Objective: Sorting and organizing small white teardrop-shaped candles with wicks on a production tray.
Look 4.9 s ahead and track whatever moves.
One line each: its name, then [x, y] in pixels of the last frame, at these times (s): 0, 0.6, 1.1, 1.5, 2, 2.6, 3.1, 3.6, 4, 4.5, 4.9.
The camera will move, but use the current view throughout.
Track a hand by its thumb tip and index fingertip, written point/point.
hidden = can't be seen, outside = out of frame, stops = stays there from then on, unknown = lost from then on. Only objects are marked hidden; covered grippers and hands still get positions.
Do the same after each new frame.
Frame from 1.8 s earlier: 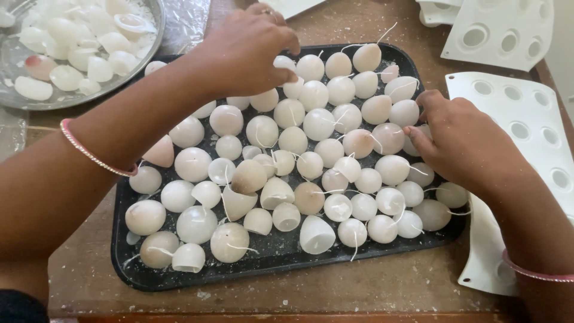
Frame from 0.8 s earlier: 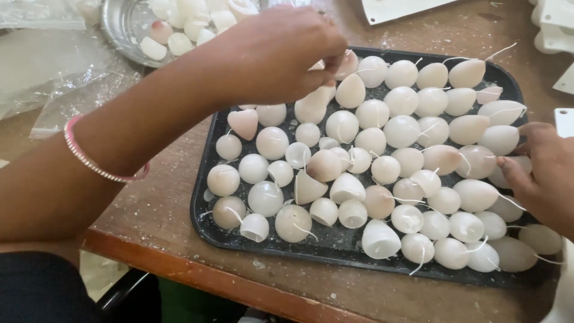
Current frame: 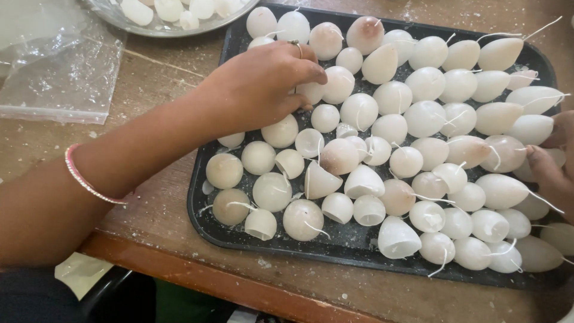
small round white candle: [309, 92] [305, 104] hidden hidden hidden hidden hidden hidden hidden hidden hidden
brown-tipped teardrop candle: [339, 156] [339, 156] [339, 156] [357, 153] [362, 92] [316, 121] hidden hidden hidden hidden hidden
cream cone candle with wick: [320, 181] [320, 181] [320, 181] [320, 181] [320, 181] [320, 181] [320, 181] [320, 181] [320, 181] [320, 181] [339, 197]
small hollow white candle: [337, 207] [337, 207] [337, 207] [337, 207] [337, 207] [337, 207] [337, 207] [349, 235] [353, 230] [355, 220] [357, 227]
small hollow white candle: [369, 210] [369, 210] [369, 210] [369, 210] [369, 210] [369, 210] [369, 210] [375, 207] [372, 203] [379, 200] [374, 209]
small white candle with dark spot: [309, 143] [309, 143] [309, 143] [309, 143] [309, 143] [319, 143] [327, 143] [332, 153] [330, 157] [335, 155] [335, 152]
left hand: [301, 101]/[318, 82] [307, 111]/[303, 105] [318, 151]/[353, 139] [347, 164]/[368, 133] [360, 89]/[366, 63] [350, 134]/[344, 109] [316, 152]/[327, 141] [315, 146]/[318, 140] [319, 151]/[328, 140] [319, 152]/[330, 142] [328, 173]/[337, 134]
right hand: [527, 150]/[537, 136] [528, 145]/[537, 129] [512, 153]/[522, 152] outside outside [391, 264]/[361, 226] [392, 223]/[390, 179] [370, 271]/[354, 244] [362, 254]/[348, 223] [374, 251]/[358, 216] [388, 257]/[390, 227]

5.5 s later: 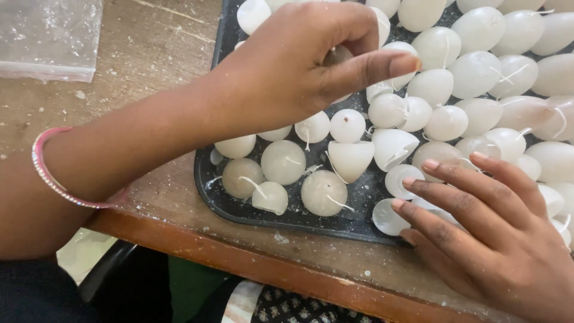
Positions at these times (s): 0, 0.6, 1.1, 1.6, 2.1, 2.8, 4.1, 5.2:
brown-tipped teardrop candle: [337, 61] [339, 89] [351, 94] [354, 103] hidden hidden hidden [335, 101]
cream cone candle with wick: [350, 160] [350, 160] [350, 160] [350, 160] [364, 170] hidden hidden [368, 173]
small hollow white candle: [391, 216] [390, 219] [382, 211] [373, 207] [378, 210] stops
left hand: [401, 82]/[352, 78] [348, 105]/[350, 67] [356, 102]/[365, 74] [354, 104]/[354, 92] [352, 188]/[372, 146] [358, 157]/[344, 131] [365, 168]/[359, 140] [358, 194]/[367, 162]
right hand: [411, 233]/[402, 202] [408, 243]/[395, 205] [399, 237]/[380, 203] [394, 261]/[357, 226] [401, 272]/[367, 231] [400, 251]/[377, 215] [423, 255]/[411, 235] [434, 263]/[419, 227]

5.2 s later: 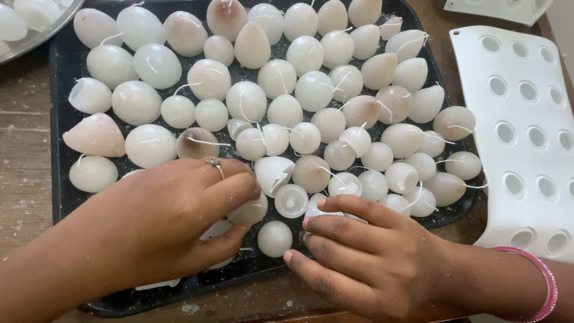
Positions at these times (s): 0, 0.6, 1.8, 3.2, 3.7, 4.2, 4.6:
small white dome candle with wick: [161, 194] [161, 194] [159, 181] [192, 176] [194, 186] stops
left hand: [241, 235]/[240, 200] [164, 200]/[186, 153] [146, 201]/[141, 156] [155, 202]/[134, 211] [176, 174]/[157, 150] [195, 131]/[172, 62] [197, 137]/[178, 75]
right hand: [317, 280]/[294, 251] [360, 134]/[359, 115] [349, 155]/[356, 125] [353, 160]/[352, 124] [457, 44]/outside [371, 123]/[378, 67] [354, 174]/[352, 128]

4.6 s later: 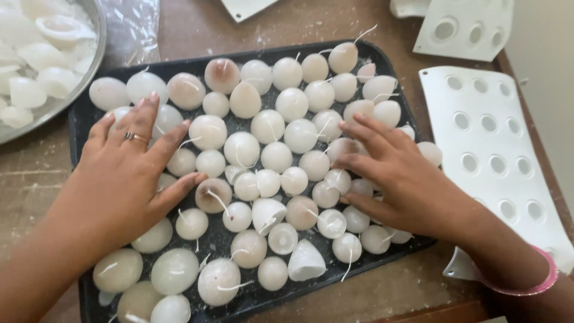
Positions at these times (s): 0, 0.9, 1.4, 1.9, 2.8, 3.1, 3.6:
small white teardrop candle: hidden [361, 49] [366, 62] [338, 72] [340, 74] [341, 75] hidden
left hand: [198, 177]/[180, 124] [201, 178]/[186, 123] [203, 172]/[183, 119] [139, 119]/[134, 90] [141, 124]/[127, 82] [150, 130]/[129, 81] [96, 96]/[126, 90]
right hand: [341, 203]/[336, 162] [371, 57]/[367, 34] [366, 64]/[375, 55] [335, 74]/[321, 54] [280, 79]/[275, 60] [218, 108]/[202, 77] [168, 179]/[135, 115]

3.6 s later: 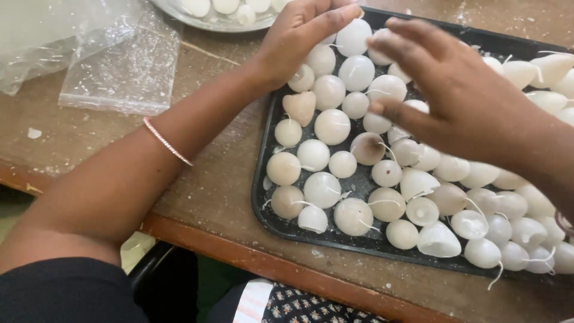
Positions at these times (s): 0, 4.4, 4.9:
small white dome candle with wick: [312, 219] [360, 222] [364, 209]
right hand: [374, 109]/[374, 42] [373, 254]/[350, 225] [382, 245]/[352, 219]

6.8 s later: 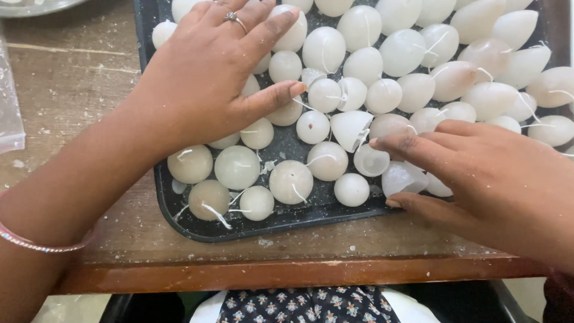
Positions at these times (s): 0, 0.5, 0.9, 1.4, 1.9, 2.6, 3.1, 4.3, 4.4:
small hollow white candle: [371, 160] [371, 160] [371, 160] [367, 163] [379, 165] [385, 169] [373, 172] [369, 176] [369, 176]
large hollow white cone candle: [404, 179] [425, 184] [421, 149] [435, 175] [438, 175] [442, 176] [431, 176] outside outside
left hand: [297, 89]/[285, 10] [295, 93]/[284, 12] [293, 90]/[283, 12] [292, 93]/[282, 16] [292, 92]/[279, 17] [291, 92]/[281, 15] [288, 88]/[277, 9] [288, 99]/[271, 16] [288, 98]/[271, 16]
right hand: [395, 209]/[377, 148] [431, 183]/[388, 135] [418, 158]/[394, 119] [383, 182]/[373, 145] [382, 192]/[386, 149] [399, 179]/[394, 133] [394, 194]/[393, 145] [297, 31]/outside [308, 36]/outside

